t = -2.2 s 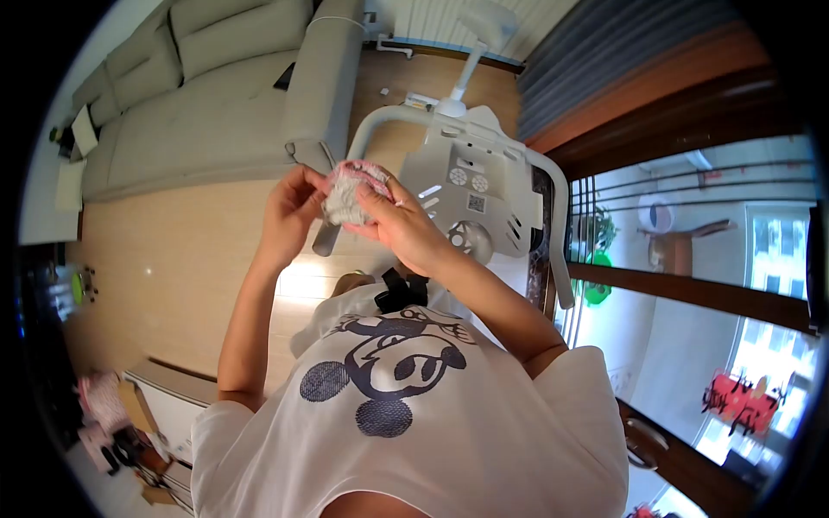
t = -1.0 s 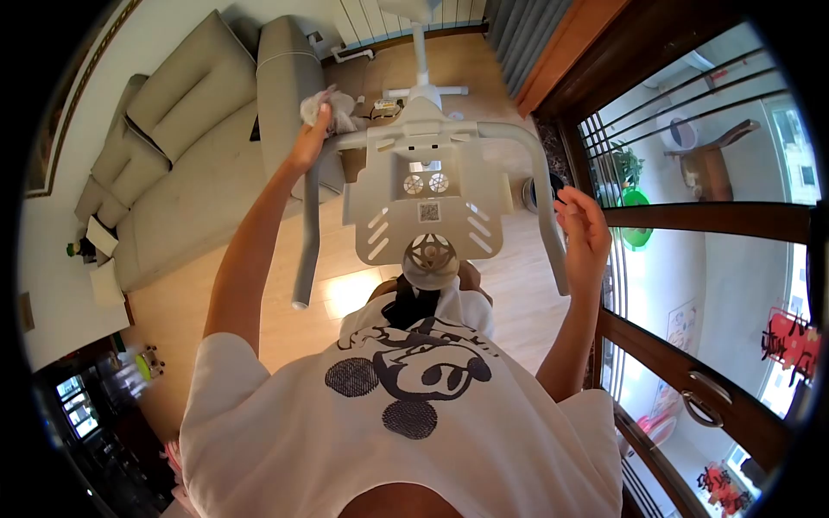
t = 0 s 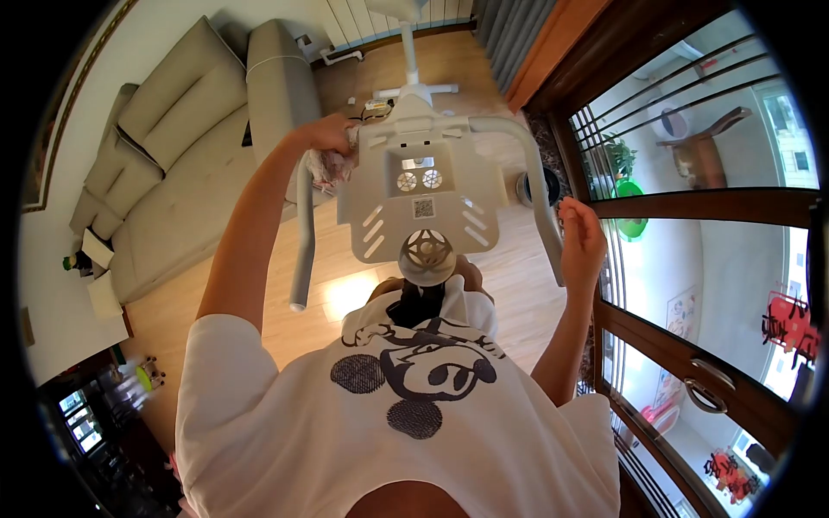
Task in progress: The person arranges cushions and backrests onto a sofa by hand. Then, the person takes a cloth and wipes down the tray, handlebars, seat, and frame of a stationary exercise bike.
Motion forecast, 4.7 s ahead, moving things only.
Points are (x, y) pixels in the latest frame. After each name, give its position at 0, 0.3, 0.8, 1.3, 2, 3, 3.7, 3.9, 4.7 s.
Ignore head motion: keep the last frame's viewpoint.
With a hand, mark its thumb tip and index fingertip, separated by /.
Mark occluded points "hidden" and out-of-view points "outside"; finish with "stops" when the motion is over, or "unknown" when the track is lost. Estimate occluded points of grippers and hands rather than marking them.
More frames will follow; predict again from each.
white and pink cloth: (332, 164) (335, 157) (321, 230) (305, 293) (443, 367) (645, 274) (585, 185) (578, 179) (566, 183)
left hand: (348, 159)/(362, 137) (349, 154)/(355, 133) (315, 213)/(320, 208) (284, 275)/(311, 272) (451, 378)/(447, 336) (639, 278)/(639, 255) (581, 182)/(576, 176) (575, 179)/(571, 176) (564, 182)/(559, 180)
right hand: (569, 211)/(565, 202) (563, 217)/(561, 208) (554, 220)/(553, 212) (527, 272)/(526, 261) (478, 399)/(481, 346) (645, 288)/(648, 270) (587, 196)/(584, 193) (573, 192)/(571, 190) (559, 190)/(564, 189)

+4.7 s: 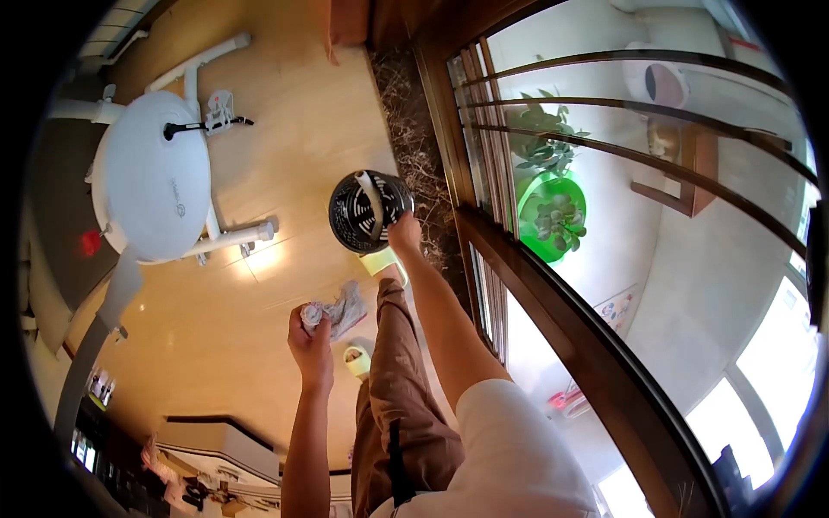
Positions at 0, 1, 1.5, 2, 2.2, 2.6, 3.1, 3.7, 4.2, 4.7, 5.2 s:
white and pink cloth: (333, 312) (380, 347) (385, 354) (401, 398) (398, 458) outside hidden hidden hidden hidden hidden
round black and steel container: (369, 211) (437, 270) (439, 269) (468, 320) (468, 320) (468, 320) hidden hidden hidden hidden hidden
left hand: (324, 314)/(317, 305) (372, 348)/(367, 340) (379, 355)/(373, 346) (392, 402)/(383, 390) (400, 474)/(387, 454) outside unknown
right hand: (391, 224)/(405, 219) (455, 295)/(460, 295) (454, 291)/(465, 292) (429, 335)/(414, 319) (423, 453)/(406, 417) outside/(415, 508) unknown

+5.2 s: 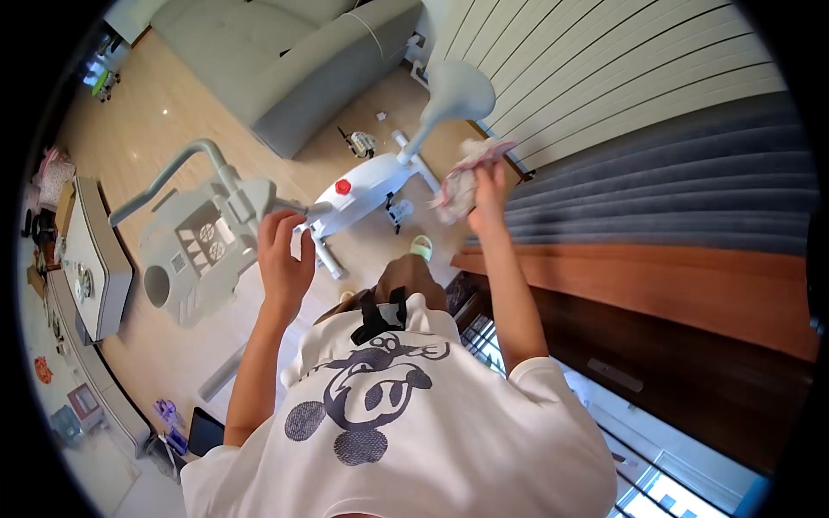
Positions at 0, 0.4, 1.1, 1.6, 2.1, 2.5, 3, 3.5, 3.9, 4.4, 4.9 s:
white and pink cloth: (464, 179) (466, 78) (474, 77) (461, 76) (434, 90) (454, 74) (450, 78) (465, 108) (445, 114) (483, 102) (444, 94)
left hand: (307, 232)/(303, 218) (440, 139)/(432, 115) (439, 112)/(440, 84) (436, 117)/(431, 93) (385, 165)/(380, 158) (360, 160)/(358, 153) (379, 139)/(377, 135) (410, 132)/(409, 130) (416, 116)/(415, 116) (410, 136)/(407, 137) (405, 153)/(402, 153)
right hand: (474, 160)/(476, 149) (469, 90)/(477, 75) (470, 81)/(487, 70) (449, 93)/(448, 71) (427, 91)/(426, 80) (455, 72)/(454, 62) (454, 82)/(456, 65) (485, 93)/(462, 98) (462, 99)/(447, 103) (486, 81)/(481, 87) (428, 118)/(415, 99)

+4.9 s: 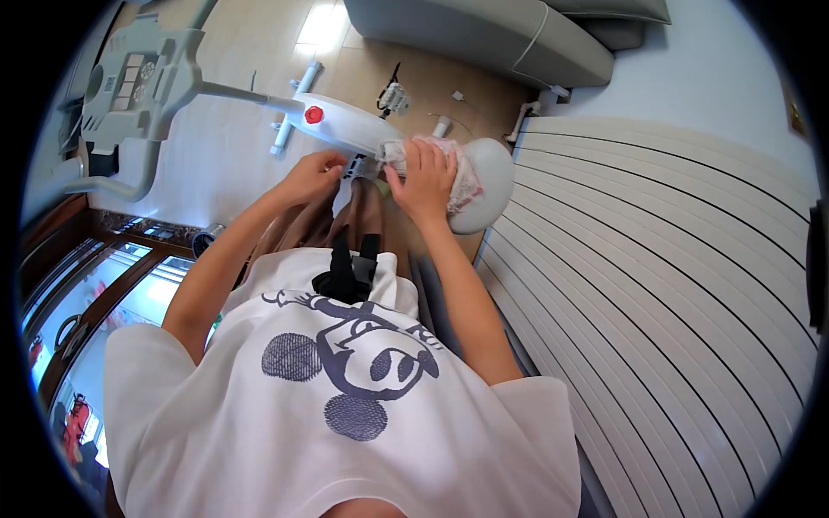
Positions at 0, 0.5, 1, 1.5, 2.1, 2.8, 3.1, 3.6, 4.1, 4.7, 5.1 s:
white and pink cloth: (438, 171) (458, 172) (236, 60) (230, 78) (259, 89) (239, 75) (300, 100) (318, 103) (328, 95) (325, 92) (393, 133)
left hand: (339, 170)/(343, 164) (219, 134)/(224, 122) (198, 46)/(203, 19) (194, 52)/(205, 38) (196, 53)/(207, 39) (195, 54)/(206, 42) (195, 54)/(207, 43) (195, 54)/(208, 41) (197, 62)/(200, 59) (191, 60)/(201, 52) (213, 69)/(216, 58)
right hand: (394, 169)/(408, 140) (430, 169)/(437, 147) (238, 69)/(233, 79) (226, 77)/(223, 89) (255, 85)/(247, 85) (248, 76)/(237, 73) (292, 99)/(283, 109) (318, 105)/(320, 103) (324, 102)/(325, 102) (324, 105)/(324, 103) (373, 138)/(377, 134)

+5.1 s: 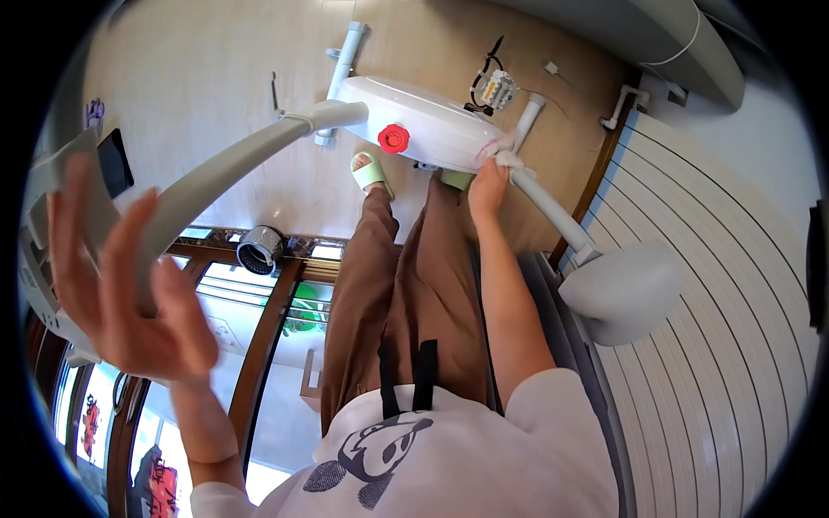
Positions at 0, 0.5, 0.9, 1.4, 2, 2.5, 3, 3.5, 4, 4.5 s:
white and pink cloth: (504, 153) (429, 148) (332, 149) (353, 143) (341, 132) (325, 117) (360, 86) (371, 79) (436, 97) (477, 140)
left hand: (159, 249)/(150, 195) (377, 191)/(377, 184) (342, 167)/(338, 160) (350, 168)/(350, 167) (316, 110)/(325, 93) (347, 129)/(343, 125) (378, 93)/(367, 97) (393, 90)/(386, 88) (444, 103)/(443, 103) (463, 138)/(466, 130)
right hand: (477, 158)/(479, 151) (401, 176)/(397, 168) (428, 152)/(430, 144) (435, 120)/(440, 108) (434, 121)/(440, 106) (435, 121)/(441, 106) (435, 121)/(444, 107) (436, 122)/(444, 106) (435, 124)/(459, 105) (493, 174)/(497, 151)

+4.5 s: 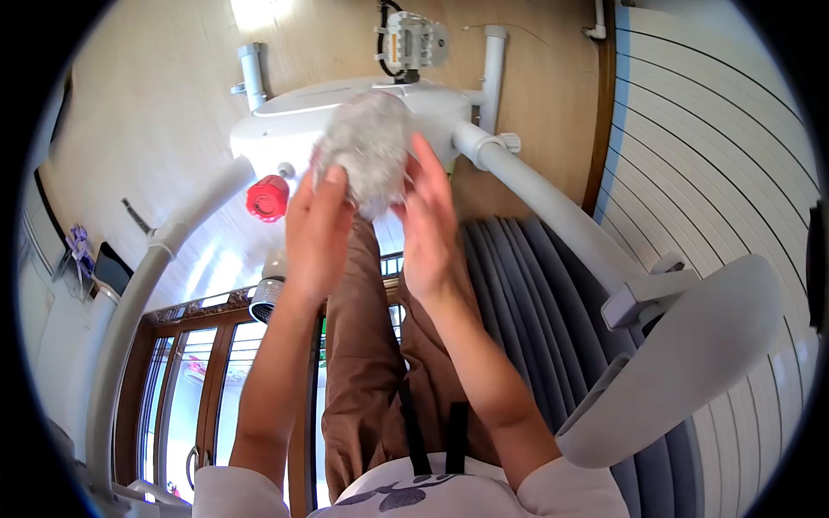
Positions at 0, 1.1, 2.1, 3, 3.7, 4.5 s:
white and pink cloth: (365, 150) (565, 275) (490, 160) (455, 109) (364, 139) (259, 145)
left hand: (330, 167)/(347, 140) (579, 319)/(593, 302) (485, 140)/(479, 127) (451, 160)/(451, 161) (295, 214)/(282, 203) (304, 203)/(279, 182)
right hand: (415, 196)/(419, 145) (594, 273)/(583, 231) (495, 204)/(491, 199) (460, 124)/(459, 110) (366, 154)/(369, 140) (263, 155)/(263, 149)

